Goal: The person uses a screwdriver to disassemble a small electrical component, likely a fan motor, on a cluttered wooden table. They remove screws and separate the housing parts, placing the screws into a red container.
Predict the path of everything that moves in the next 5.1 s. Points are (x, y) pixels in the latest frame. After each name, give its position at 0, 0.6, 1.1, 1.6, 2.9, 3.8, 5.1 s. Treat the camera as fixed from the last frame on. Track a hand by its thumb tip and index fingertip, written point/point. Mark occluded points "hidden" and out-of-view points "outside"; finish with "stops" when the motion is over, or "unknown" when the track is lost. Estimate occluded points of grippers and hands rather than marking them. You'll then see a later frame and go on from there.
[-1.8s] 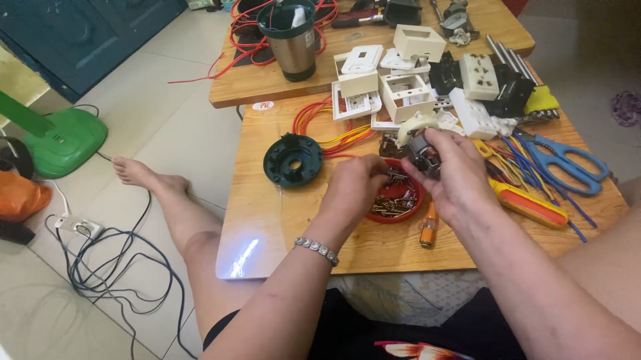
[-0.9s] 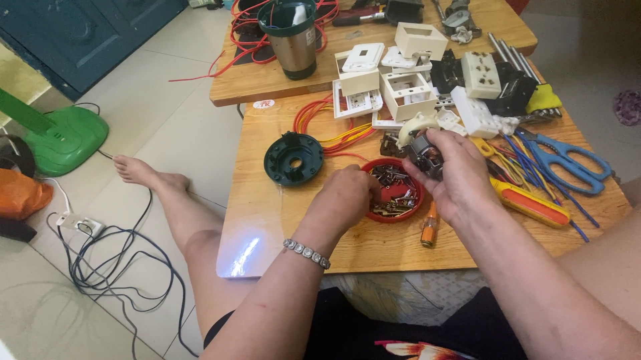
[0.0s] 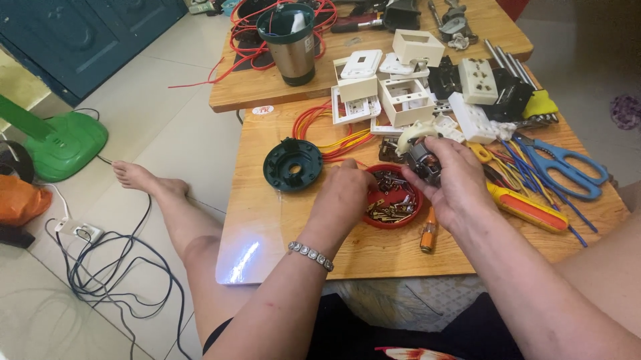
small electric motor with cream plastic end: (421, 152) (418, 153) (419, 154) (419, 155) (420, 155) (418, 155) (384, 178)
left hand: (361, 187)/(377, 189) (377, 193)/(382, 191) (363, 181)/(374, 170) (390, 193)/(392, 191) (370, 199)/(372, 193) (379, 191)/(375, 187) (353, 162)/(352, 162)
right hand: (429, 134)/(437, 137) (428, 135)/(435, 139) (427, 137)/(435, 140) (429, 137)/(435, 140) (428, 137)/(437, 140) (427, 138)/(437, 141) (377, 192)/(394, 160)

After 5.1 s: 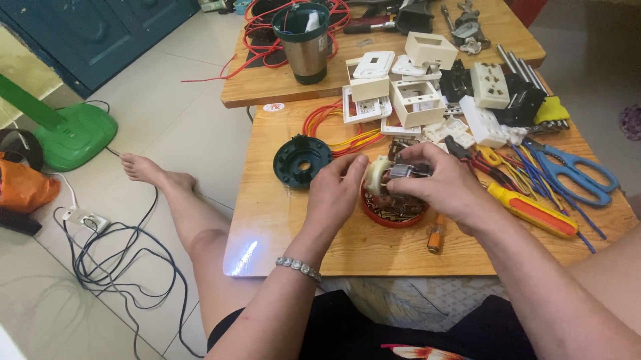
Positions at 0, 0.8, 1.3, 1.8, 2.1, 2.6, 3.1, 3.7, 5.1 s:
small electric motor with cream plastic end: (395, 175) (340, 186) (340, 182) (350, 166) (347, 168) (353, 160) (336, 169) (339, 165) (354, 143)
small orange screwdriver: (439, 227) (439, 227) (439, 227) (439, 227) (448, 211) (450, 198) (435, 187) (415, 189) (399, 193)
left hand: (365, 158)/(362, 159) (352, 168)/(338, 166) (326, 158)/(335, 166) (351, 152)/(340, 156) (348, 158)/(340, 161) (345, 155)/(353, 160) (330, 159)/(328, 162) (327, 143)/(330, 153) (356, 119)/(335, 137)
right hand: (388, 188)/(404, 158) (432, 184)/(432, 185) (423, 205)/(417, 186) (435, 221)/(450, 242) (438, 216)/(461, 226) (465, 197)/(456, 213) (429, 198)/(440, 204) (429, 203)/(423, 197) (411, 192)/(397, 210)

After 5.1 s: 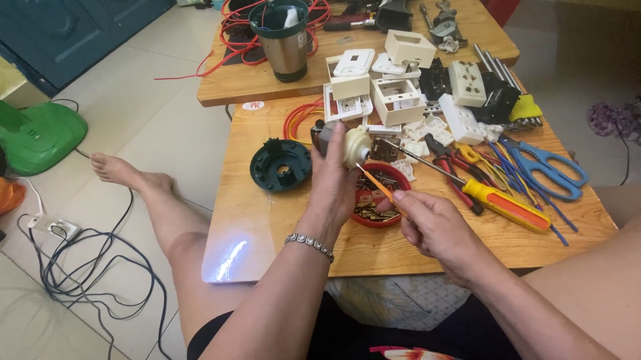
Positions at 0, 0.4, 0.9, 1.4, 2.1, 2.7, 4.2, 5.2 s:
small electric motor with cream plastic end: (340, 142) (341, 148) (343, 150) (345, 152) (348, 152) (345, 149) (348, 150) (349, 152)
small orange screwdriver: (386, 192) (386, 195) (384, 203) (384, 203) (387, 203) (394, 195) (397, 198) (402, 199)
left hand: (342, 117)/(321, 136) (343, 126)/(327, 142) (341, 129)/(320, 150) (341, 126)/(323, 147) (356, 136)/(322, 145) (351, 128)/(318, 144) (354, 130)/(323, 143) (354, 134)/(323, 144)
right hand: (397, 191)/(383, 209) (400, 194)/(387, 212) (394, 203)/(385, 223) (393, 204)/(385, 222) (394, 210)/(386, 216) (399, 205)/(392, 200) (405, 202)/(399, 215) (401, 213)/(397, 200)

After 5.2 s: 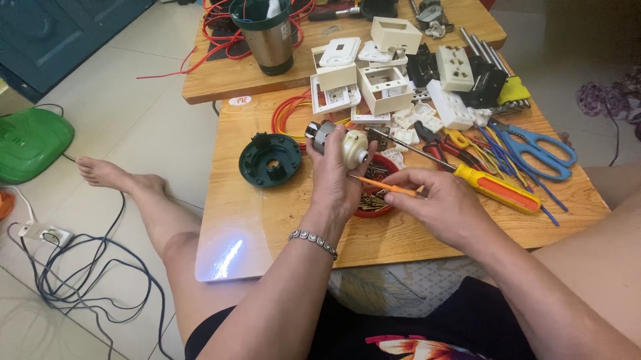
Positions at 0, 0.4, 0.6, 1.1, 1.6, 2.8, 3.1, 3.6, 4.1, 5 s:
small electric motor with cream plastic end: (338, 143) (337, 143) (337, 142) (339, 142) (339, 142) (340, 146) (339, 145) (340, 143) (336, 147) (318, 150)
small orange screwdriver: (390, 187) (388, 187) (387, 186) (389, 188) (385, 188) (385, 191) (390, 189) (381, 166) (403, 164) (387, 174)
left hand: (341, 123)/(312, 136) (340, 123)/(310, 136) (341, 122)/(311, 135) (342, 121)/(313, 137) (343, 122)/(314, 136) (345, 124)/(315, 138) (341, 122)/(315, 138) (346, 121)/(310, 141) (344, 130)/(305, 142) (320, 131)/(293, 145)
right hand: (392, 202)/(388, 189) (390, 199)/(388, 186) (394, 200)/(390, 191) (393, 205)/(389, 192) (399, 193)/(396, 214) (394, 196)/(385, 209) (389, 209)/(386, 196) (363, 182)/(365, 182) (381, 178)/(385, 176) (386, 187)/(387, 180)

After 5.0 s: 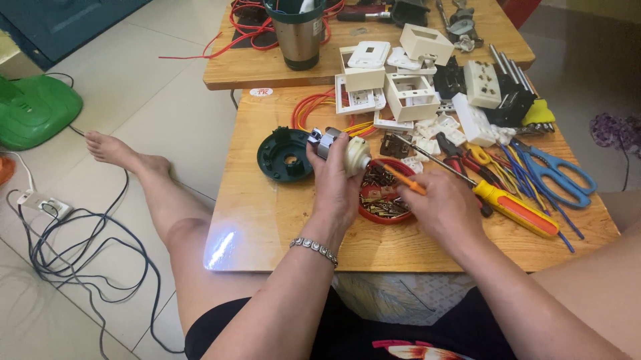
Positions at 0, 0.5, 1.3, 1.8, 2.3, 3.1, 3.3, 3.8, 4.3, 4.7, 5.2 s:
small electric motor with cream plastic end: (339, 149) (338, 150) (342, 146) (345, 140) (345, 140) (346, 140) (346, 139) (346, 137) (344, 135) stops
small orange screwdriver: (405, 180) (396, 177) (394, 174) (397, 187) (389, 191) (388, 182) (390, 180) stops
left hand: (345, 130)/(312, 141) (342, 129)/(311, 145) (353, 126)/(316, 137) (357, 127)/(330, 124) (356, 126)/(320, 127) (357, 124)/(319, 129) (356, 123)/(318, 128) (359, 121)/(318, 125) (359, 118)/(315, 122) (358, 119)/(316, 125) (361, 116)/(318, 117)
right hand: (403, 193)/(403, 186) (405, 190)/(400, 181) (403, 181)/(395, 177) (405, 182)/(398, 194) (393, 186)/(382, 190) (394, 192)/(385, 186) (394, 193)/(386, 181) (396, 197)/(390, 178) (400, 194)/(390, 180) stops

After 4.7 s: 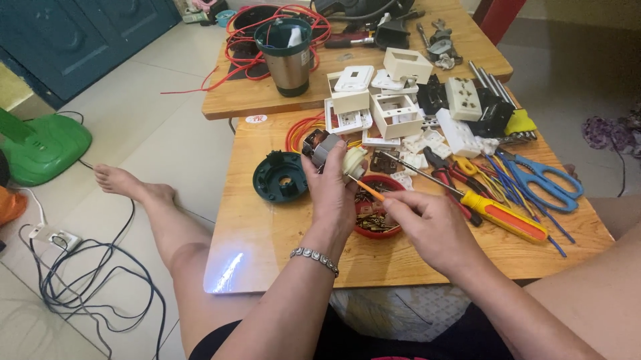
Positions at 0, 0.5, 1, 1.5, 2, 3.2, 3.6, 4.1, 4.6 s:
right hand: (390, 207)/(377, 200) (389, 199)/(377, 198) (384, 205)/(375, 194) (379, 211)/(377, 193) (381, 214)/(379, 197) (387, 209)/(377, 208) (376, 222)/(375, 204) (381, 217)/(382, 201) (378, 218)/(376, 217)

